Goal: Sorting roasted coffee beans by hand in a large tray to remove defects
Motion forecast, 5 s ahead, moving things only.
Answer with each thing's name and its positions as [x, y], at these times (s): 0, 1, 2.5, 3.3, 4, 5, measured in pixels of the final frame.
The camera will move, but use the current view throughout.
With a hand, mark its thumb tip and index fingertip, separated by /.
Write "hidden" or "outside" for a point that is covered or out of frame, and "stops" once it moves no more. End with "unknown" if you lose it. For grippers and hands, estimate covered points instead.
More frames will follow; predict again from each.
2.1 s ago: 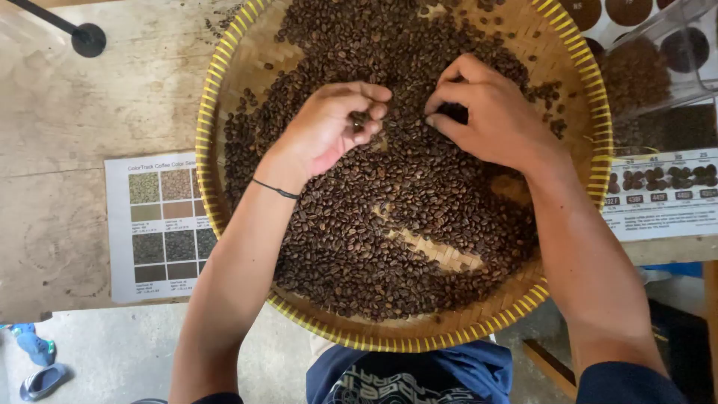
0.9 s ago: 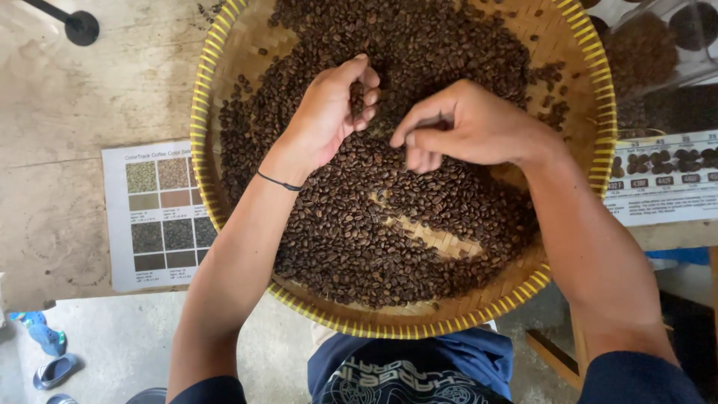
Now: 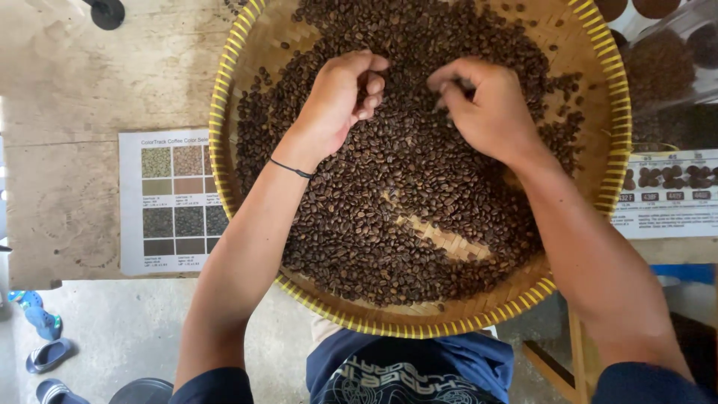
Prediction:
small handful of defective coffee beans: [362, 90] [441, 113] hidden hidden hidden hidden
left hand: [366, 62]/[384, 67] [453, 92]/[480, 57] [383, 99]/[389, 93] [397, 108]/[400, 108] [423, 129]/[431, 119] [392, 99]/[390, 99]
right hand: [445, 87]/[427, 83] [441, 83]/[436, 92] [533, 47]/[517, 42] [437, 123]/[433, 120] [449, 116]/[445, 116] [429, 106]/[424, 101]

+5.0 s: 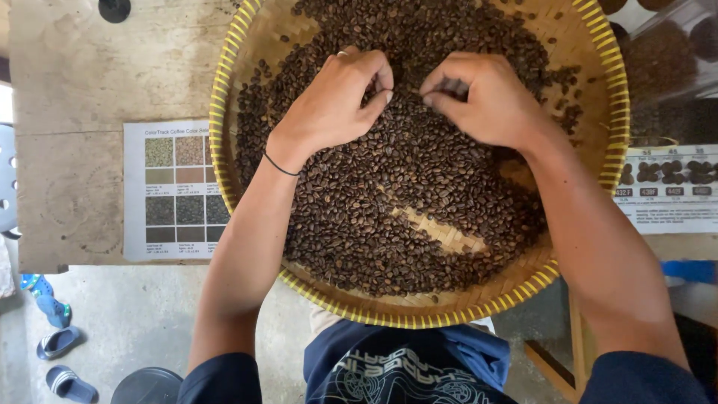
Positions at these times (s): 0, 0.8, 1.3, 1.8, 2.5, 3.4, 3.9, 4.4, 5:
left hand: [389, 91]/[387, 91] [386, 87]/[384, 88] [416, 94]/[412, 88] [383, 91]/[385, 95] [372, 114]/[388, 112] [380, 111]/[380, 119] [387, 121]/[385, 122] [368, 80]/[365, 87] [366, 111]/[369, 116]
right hand: [427, 98]/[422, 93] [407, 119]/[400, 115] [419, 93]/[421, 94] [421, 74]/[442, 105] [414, 111]/[412, 110] [410, 93]/[415, 108] [409, 108]/[407, 112] [408, 115]/[399, 111] [405, 115]/[397, 109]

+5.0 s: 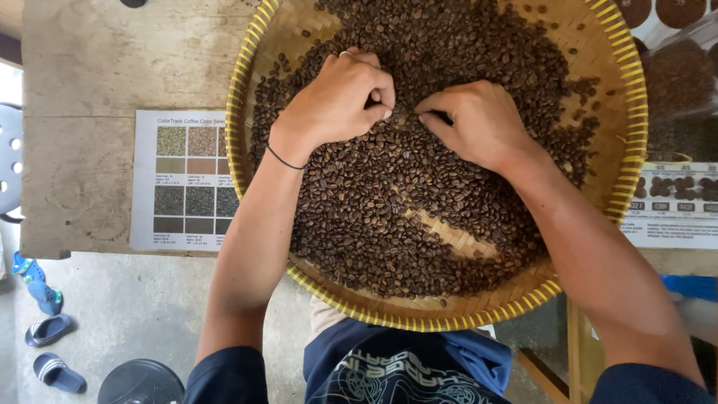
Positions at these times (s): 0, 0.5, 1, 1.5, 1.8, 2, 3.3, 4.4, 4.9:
left hand: [385, 110]/[387, 115] [411, 97]/[404, 96] [379, 116]/[379, 114] [363, 139]/[371, 128] [365, 132]/[375, 130] [379, 117]/[378, 125] [375, 117]/[370, 122] [387, 71]/[387, 27] [388, 101]/[392, 98]
right hand: [423, 116]/[415, 109] [433, 90]/[420, 80] [418, 89]/[435, 124] [394, 134]/[389, 125] [407, 120]/[406, 110] [405, 118]/[399, 115] [397, 114]/[393, 127] [373, 150]/[365, 145] [416, 83]/[434, 116]

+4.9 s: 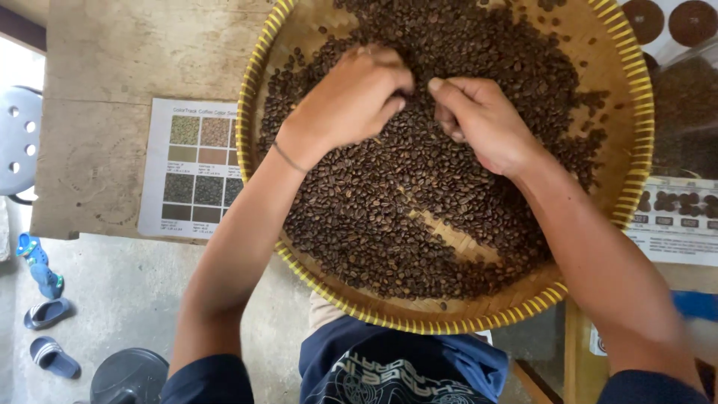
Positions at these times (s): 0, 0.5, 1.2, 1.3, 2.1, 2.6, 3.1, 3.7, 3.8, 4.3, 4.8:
left hand: [404, 103]/[407, 100] [400, 159]/[400, 153] [411, 140]/[406, 135] [414, 139]/[411, 136] [389, 119]/[391, 120] [401, 155]/[401, 147] [419, 136]/[411, 129] [421, 181]/[419, 174] [423, 184]/[421, 175] [423, 186]/[418, 177] [425, 179]/[424, 174]
right hand: [433, 86]/[449, 120] [435, 122]/[449, 145] [427, 106]/[428, 128] [424, 104]/[427, 134] [422, 154]/[413, 152] [437, 133]/[436, 138] [429, 112]/[421, 130] [448, 188]/[443, 182] [446, 192]/[434, 178] [453, 133]/[449, 148] [470, 115]/[454, 123]

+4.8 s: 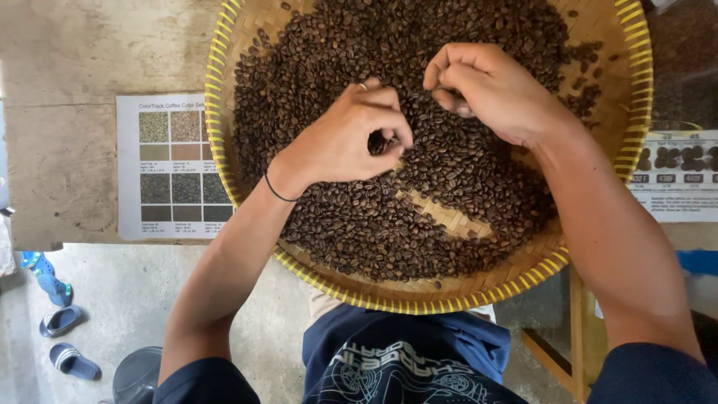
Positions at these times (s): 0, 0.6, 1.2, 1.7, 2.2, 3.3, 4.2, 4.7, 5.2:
pile of roasted coffee beans: [413, 135] [413, 135] [413, 135] [406, 135] [427, 130] [428, 123] [393, 125] [398, 133] [401, 130]
left hand: [407, 156]/[405, 151] [414, 146]/[410, 138] [391, 86]/[387, 73] [443, 149]/[458, 98] [445, 127]/[448, 57] [440, 133]/[446, 67] [349, 100]/[317, 42] [413, 130]/[383, 57] [353, 70]/[317, 16]
right hand: [449, 81]/[432, 91] [436, 86]/[416, 104] [428, 61]/[468, 99] [461, 17]/[476, 68] [478, 72]/[480, 101] outside [379, 143]/[370, 70] [406, 116]/[413, 31] [430, 82]/[429, 29]

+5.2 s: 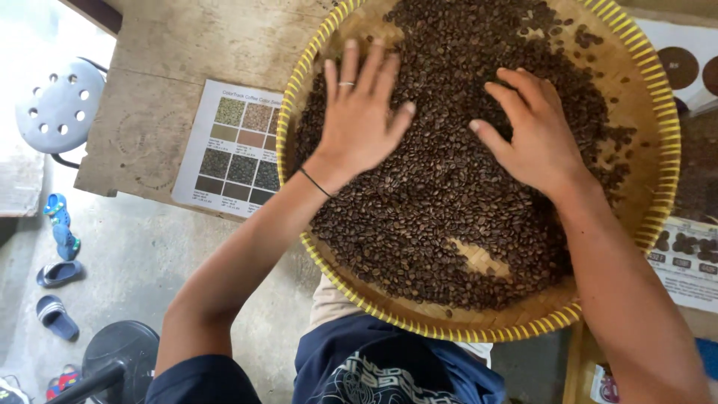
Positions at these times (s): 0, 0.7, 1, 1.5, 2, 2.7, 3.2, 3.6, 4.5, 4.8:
left hand: [416, 103]/[396, 54] [481, 136]/[463, 79] [523, 156]/[501, 92] [548, 182]/[536, 115] [429, 81]/[449, 61] [421, 108]/[445, 93] [455, 141]/[464, 89] [440, 144]/[453, 88] [431, 149]/[429, 147] [428, 150]/[425, 149]
right hand: [479, 127]/[487, 84] [514, 100]/[520, 75] [517, 92]/[527, 75] [530, 83]/[520, 71] [486, 119]/[480, 78] [486, 118]/[465, 85] [469, 146]/[475, 94] [490, 134]/[484, 108] [493, 142]/[486, 133] [484, 134]/[479, 122]

